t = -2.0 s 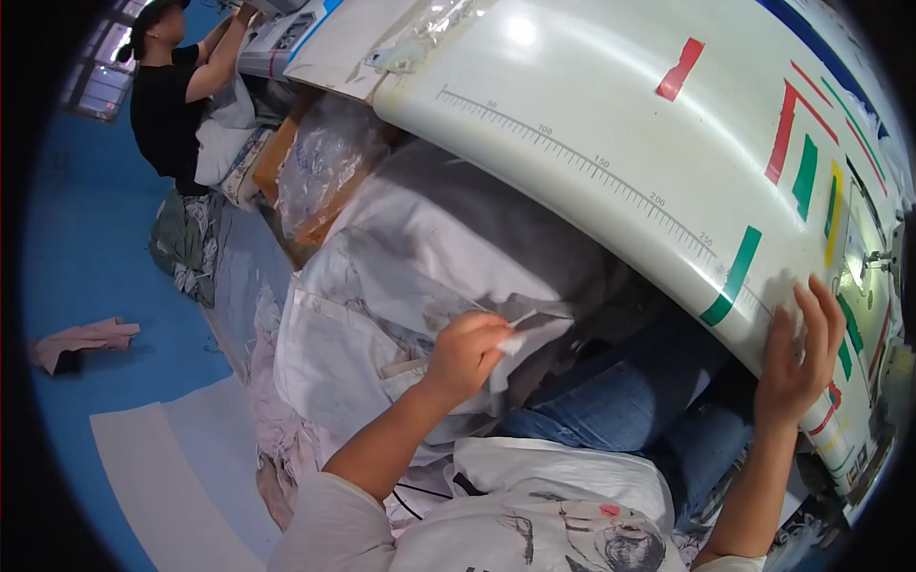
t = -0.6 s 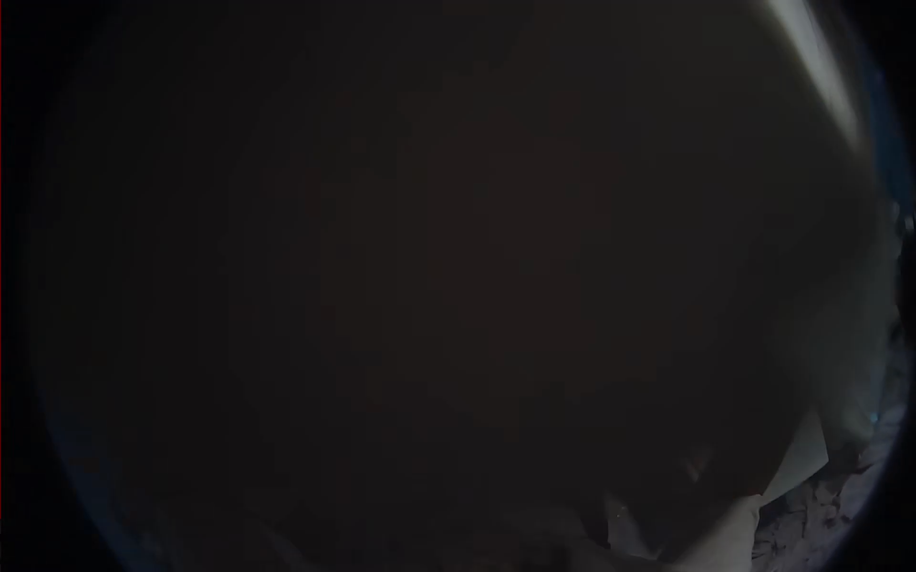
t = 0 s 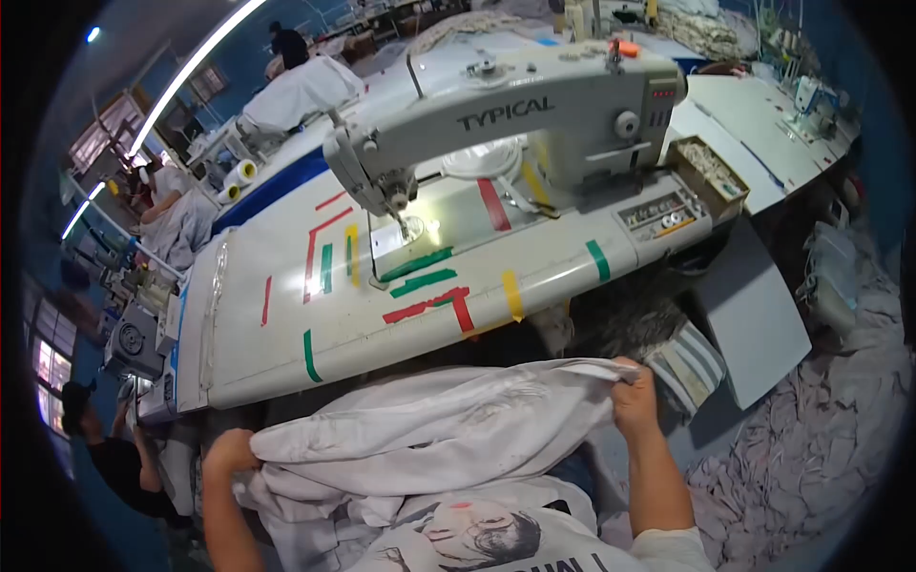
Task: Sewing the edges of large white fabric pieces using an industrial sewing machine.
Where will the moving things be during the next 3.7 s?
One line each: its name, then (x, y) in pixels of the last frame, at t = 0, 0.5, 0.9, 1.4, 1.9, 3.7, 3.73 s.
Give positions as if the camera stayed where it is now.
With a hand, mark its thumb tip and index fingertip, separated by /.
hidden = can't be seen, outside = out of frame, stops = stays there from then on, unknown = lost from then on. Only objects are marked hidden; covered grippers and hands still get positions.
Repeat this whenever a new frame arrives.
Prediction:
large white and pale pink fabric piece: (437, 426) (483, 422) (496, 419) (513, 417) (512, 425) (487, 430) (487, 430)
left hand: (264, 467)/(256, 447) (544, 399)/(555, 386) (535, 368)/(539, 379) (525, 370)/(527, 371) (512, 401)/(514, 378) (500, 391)/(505, 381) (500, 390)/(505, 381)
right hand: (604, 386)/(598, 374) (555, 406)/(544, 396) (564, 384)/(570, 378) (552, 393)/(565, 387) (536, 387)/(543, 383) (522, 386)/(528, 390) (523, 387)/(529, 390)

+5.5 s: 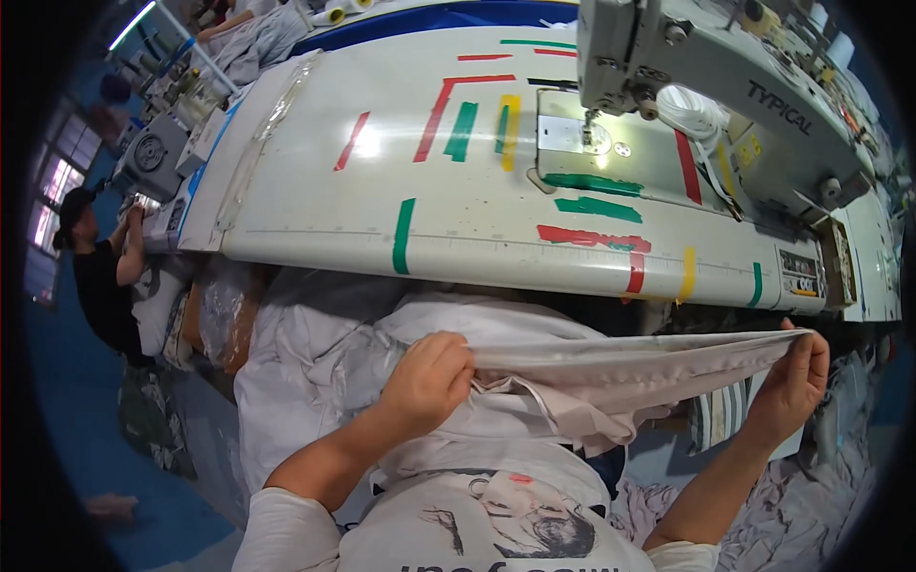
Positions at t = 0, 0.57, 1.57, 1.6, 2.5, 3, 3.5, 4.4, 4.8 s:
large white and pale pink fabric piece: (537, 393) (526, 386) (518, 386) (518, 386) (516, 327) (496, 315) (492, 332) stops
left hand: (466, 375)/(465, 370) (382, 331)/(380, 321) (440, 326)/(432, 323) (440, 326)/(432, 322) (366, 241)/(362, 250) (378, 239)/(377, 237) (404, 254)/(397, 254) (388, 262)/(404, 252) (401, 260)/(399, 254)
right hand: (806, 345)/(797, 336) (842, 317)/(835, 309) (778, 337)/(771, 336) (777, 337)/(770, 336) (684, 304)/(681, 311) (690, 296)/(691, 310) (700, 299)/(699, 315) stops

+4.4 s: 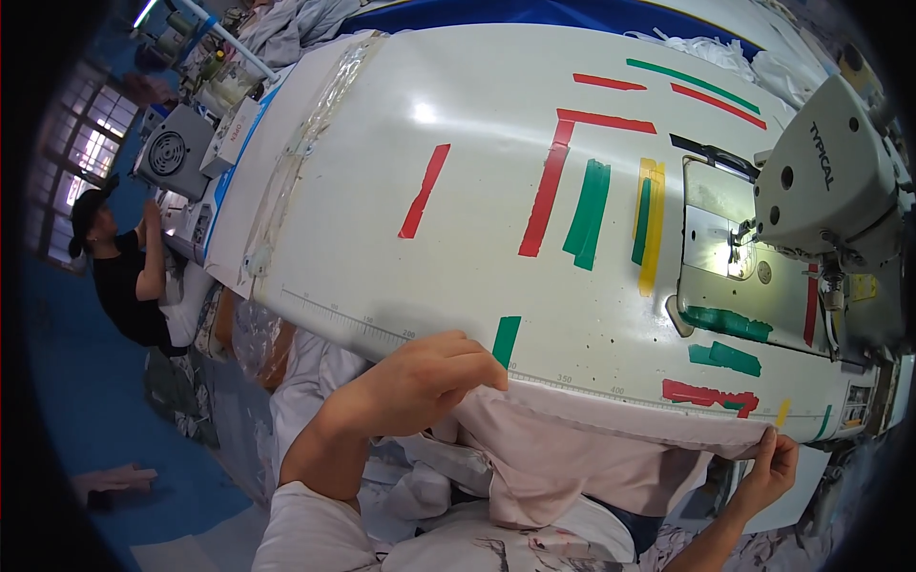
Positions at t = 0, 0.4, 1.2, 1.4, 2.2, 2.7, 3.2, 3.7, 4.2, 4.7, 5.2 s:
large white and pale pink fabric piece: (580, 460) (582, 457) (579, 456) (572, 451) (674, 434) (693, 410) (693, 394) (695, 379) (714, 380) stops
left hand: (472, 385)/(497, 383) (491, 386)/(488, 378) (494, 362)/(480, 361) (479, 358)/(470, 357) (552, 308)/(543, 323) (703, 297)/(707, 285) (692, 272)/(710, 258) (685, 267)/(691, 255) (693, 306)/(703, 285) (698, 292)/(708, 269) (693, 318)/(710, 287)
right hand: (774, 432)/(766, 445) (774, 431)/(766, 445) (777, 431)/(767, 443) (773, 432)/(765, 443) (816, 434)/(822, 447) (741, 330)/(754, 307) (738, 289)/(750, 252) (741, 296)/(759, 241) (772, 288)/(792, 236) (771, 296)/(786, 251) (777, 289)/(787, 253)

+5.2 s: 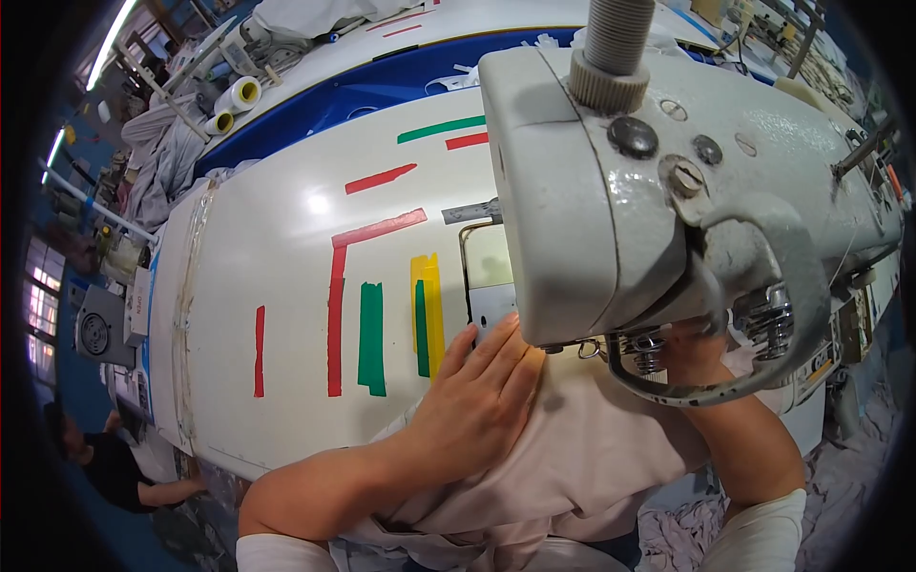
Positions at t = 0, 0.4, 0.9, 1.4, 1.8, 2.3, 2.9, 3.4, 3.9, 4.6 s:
large white and pale pink fabric piece: (565, 458) (565, 458) (565, 458) (561, 459) (542, 457) (534, 452) (242, 518) (385, 554) outside (334, 571)
right hand: (622, 330)/(623, 284) (626, 325)/(624, 288) (614, 325)/(613, 300) (614, 346)/(617, 312) (613, 342)/(617, 285) (613, 372)/(624, 338) outside (702, 494)/(707, 481) (439, 537)/(434, 529) (466, 551)/(454, 549)

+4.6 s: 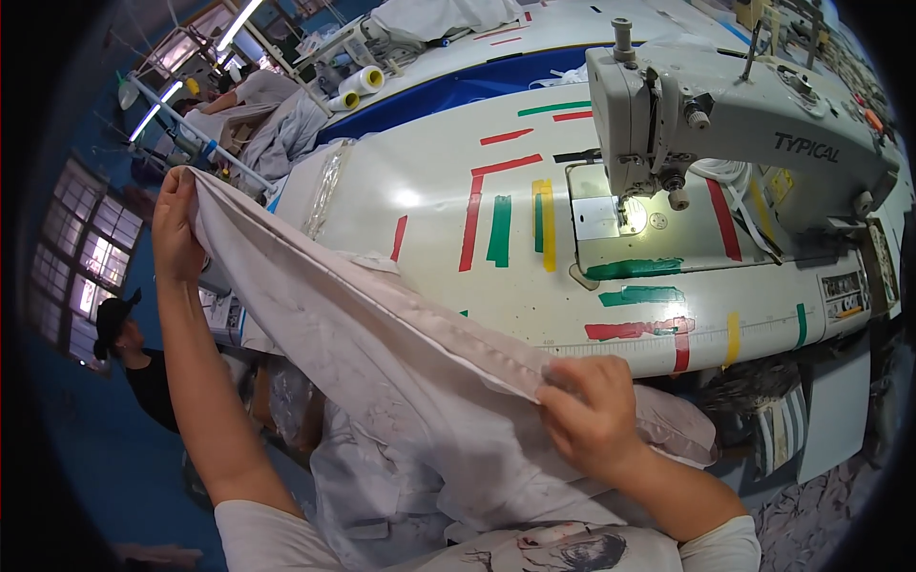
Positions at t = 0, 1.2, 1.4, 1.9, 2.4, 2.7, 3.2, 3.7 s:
large white and pale pink fabric piece: (437, 393) (454, 410) (455, 410) (460, 413) (465, 408) (486, 389) (552, 411) (476, 401)
left hand: (185, 174)/(198, 170) (225, 219)/(233, 235) (224, 224)/(232, 241) (222, 217)/(229, 239) (227, 212)/(232, 230) (402, 249)/(397, 210) (461, 328)/(466, 327) (186, 221)/(201, 219)
right hand: (552, 408)/(546, 393) (660, 428)/(662, 423) (649, 432)/(655, 424) (635, 427)/(646, 420) (633, 414)/(651, 414) (630, 406)/(645, 404) (645, 401)/(643, 381) (614, 409)/(600, 392)

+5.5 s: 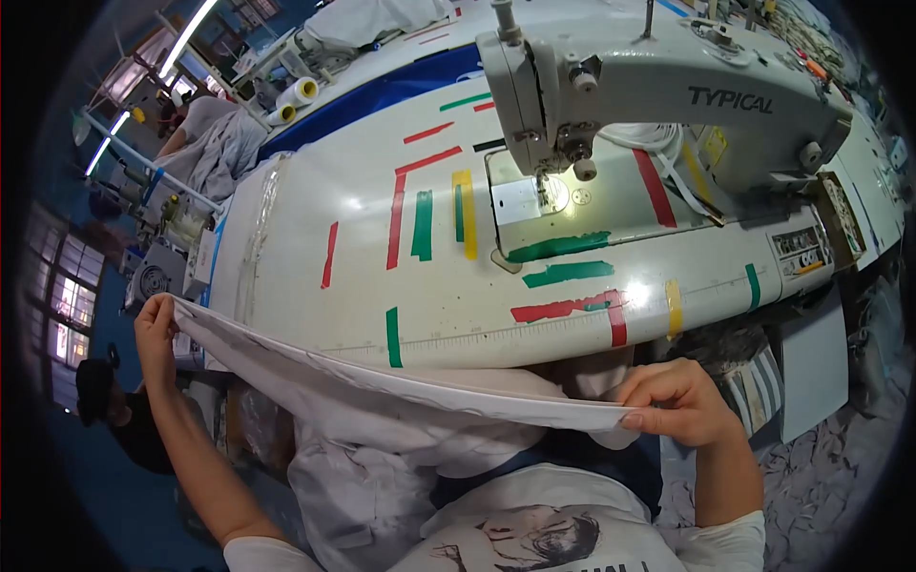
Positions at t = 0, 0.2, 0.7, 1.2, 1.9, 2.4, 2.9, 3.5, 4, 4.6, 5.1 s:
large white and pale pink fabric piece: (408, 412) (412, 403) (419, 412) (417, 416) (420, 403) (421, 400) (486, 388) (430, 336) (382, 299) (450, 381) (449, 395)
left hand: (163, 295)/(172, 297) (171, 302)/(179, 307) (175, 314)/(181, 318) (186, 324)/(191, 330) (549, 416)/(557, 397) (558, 411)/(561, 398) (478, 432)/(492, 406) (269, 236)/(277, 256) (185, 128)/(189, 146) (228, 283)/(226, 291) (271, 337)/(264, 343)
right hand: (626, 422)/(625, 425) (614, 432)/(615, 432) (618, 427)/(619, 423) (606, 411)/(621, 411) (577, 411)/(594, 408) (577, 410)/(593, 408) (545, 423)/(550, 400) (684, 361)/(686, 366) (624, 344)/(626, 352) (695, 373)/(693, 375) (697, 390)/(700, 385)

